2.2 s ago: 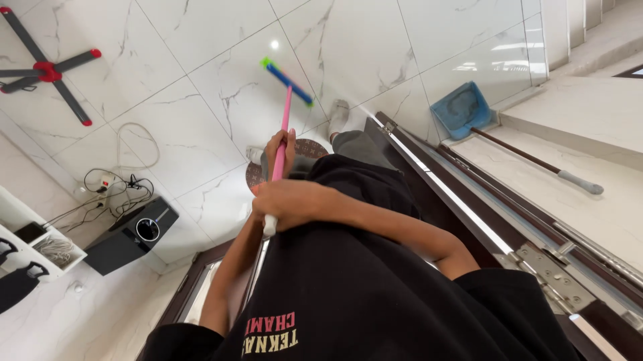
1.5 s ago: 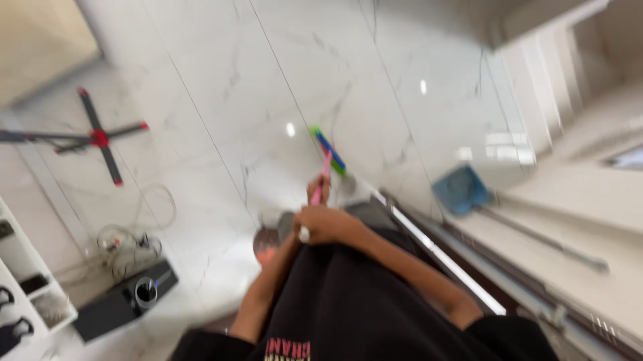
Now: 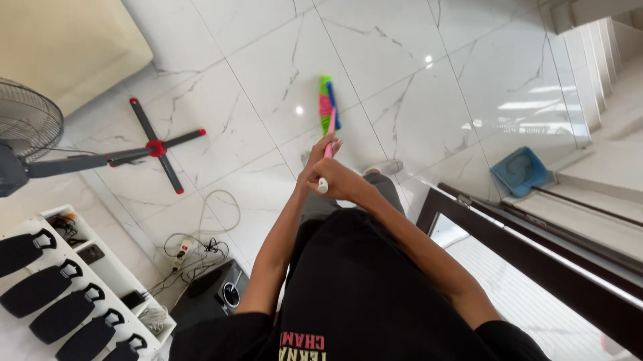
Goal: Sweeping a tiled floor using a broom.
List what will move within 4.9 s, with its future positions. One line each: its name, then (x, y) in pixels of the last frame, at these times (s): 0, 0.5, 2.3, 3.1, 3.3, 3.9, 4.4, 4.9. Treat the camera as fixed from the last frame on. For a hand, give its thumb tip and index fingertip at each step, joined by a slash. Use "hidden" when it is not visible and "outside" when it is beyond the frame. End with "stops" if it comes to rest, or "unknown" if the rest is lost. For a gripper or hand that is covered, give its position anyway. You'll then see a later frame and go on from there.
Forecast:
broom with pink handle and blue-green head: (331, 130) (307, 144) (482, 132) (482, 156) (478, 161) (493, 163) (500, 160) (557, 101)
left hand: (341, 142)/(337, 137) (308, 160)/(310, 160) unknown
right hand: (313, 187)/(327, 185) (272, 237)/(280, 234) (443, 171)/(457, 166) (508, 256)/(501, 250) (506, 253)/(496, 244) (504, 193)/(512, 205) (521, 198)/(528, 197) (578, 185)/(592, 185)

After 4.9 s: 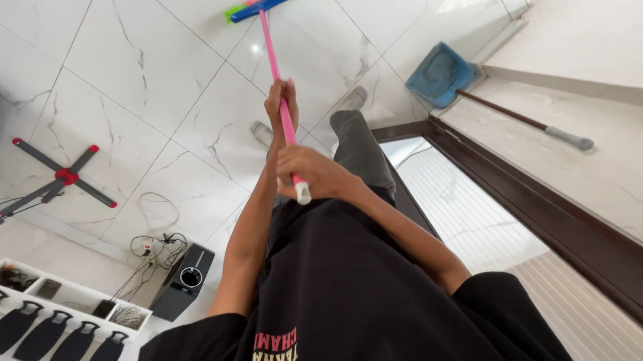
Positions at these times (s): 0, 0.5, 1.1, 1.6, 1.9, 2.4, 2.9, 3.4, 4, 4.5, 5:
broom with pink handle and blue-green head: (275, 72) (426, 84) (392, 66) (324, 106) (315, 123) (204, 92) (368, 108) (387, 59) outside outside outside
left hand: (291, 80)/(287, 95) (450, 104)/(441, 102) (405, 86)/(399, 84) (343, 126)/(334, 132) (327, 131)/(322, 129) (253, 113)/(248, 115) (402, 122)/(395, 122) (397, 86)/(402, 71) (448, 38)/(448, 29) outside outside
right hand: (282, 190)/(299, 185) (482, 165)/(494, 165) (434, 124)/(441, 128) (357, 222)/(370, 218) (299, 198)/(312, 196) (247, 176)/(257, 181) (401, 182)/(411, 185) (427, 126)/(433, 132) (493, 92)/(500, 98) outside outside

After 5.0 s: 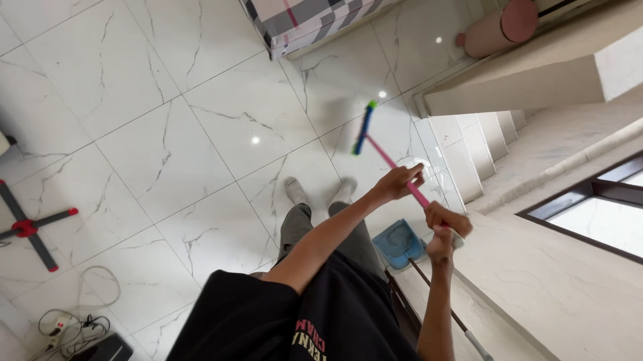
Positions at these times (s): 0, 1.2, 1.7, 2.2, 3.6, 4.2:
broom with pink handle and blue-green head: (390, 162) (346, 70) (310, 131) (305, 174) (268, 182) (285, 158)
left hand: (422, 184)/(419, 179) (348, 87)/(348, 91) (318, 155)/(318, 158) (325, 200)/(326, 195) (320, 196)/(319, 191) (330, 166)/(324, 163)
right hand: (436, 228)/(442, 233) (355, 125)/(360, 123) (282, 228)/(299, 221) (293, 233)/(308, 236) (317, 263)/(324, 273) (308, 196)/(311, 202)

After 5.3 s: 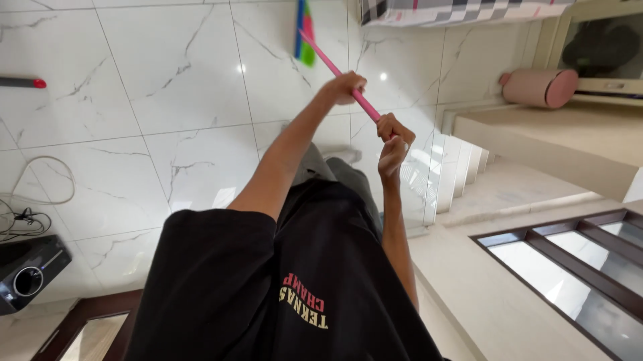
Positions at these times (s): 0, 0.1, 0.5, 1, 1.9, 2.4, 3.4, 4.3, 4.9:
broom with pink handle and blue-green head: (337, 72) (326, 71) (389, 82) (367, 78) (329, 130) (233, 160) (238, 149) (309, 62) (345, 70)
left hand: (358, 97)/(359, 96) (359, 94)/(356, 95) (416, 106)/(409, 104) (396, 101)/(387, 99) (337, 150)/(332, 149) (275, 174)/(262, 175) (285, 169)/(275, 169) (343, 107)/(331, 109) (332, 95)/(325, 94)
right hand: (398, 135)/(397, 145) (403, 142)/(403, 149) (453, 154)/(451, 158) (470, 124)/(463, 133) (361, 205)/(370, 209) (245, 273)/(255, 272) (256, 262)/(267, 261) (364, 183)/(371, 184) (347, 139)/(349, 148)

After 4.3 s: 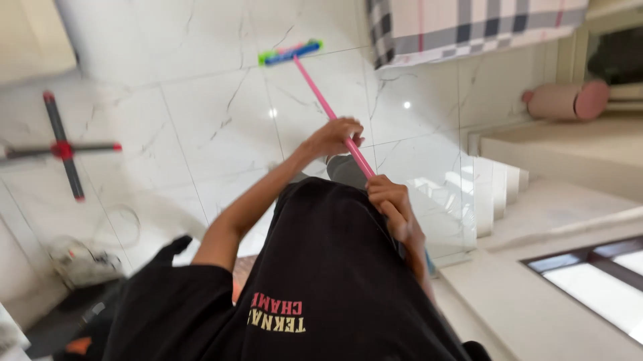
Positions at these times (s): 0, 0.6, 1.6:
broom with pink handle and blue-green head: (328, 110) (359, 111) (413, 123)
left hand: (361, 141)/(351, 144) (352, 131)/(346, 131) (404, 156)/(401, 154)
right hand: (380, 203)/(386, 204) (364, 168)/(367, 175) (451, 200)/(451, 202)

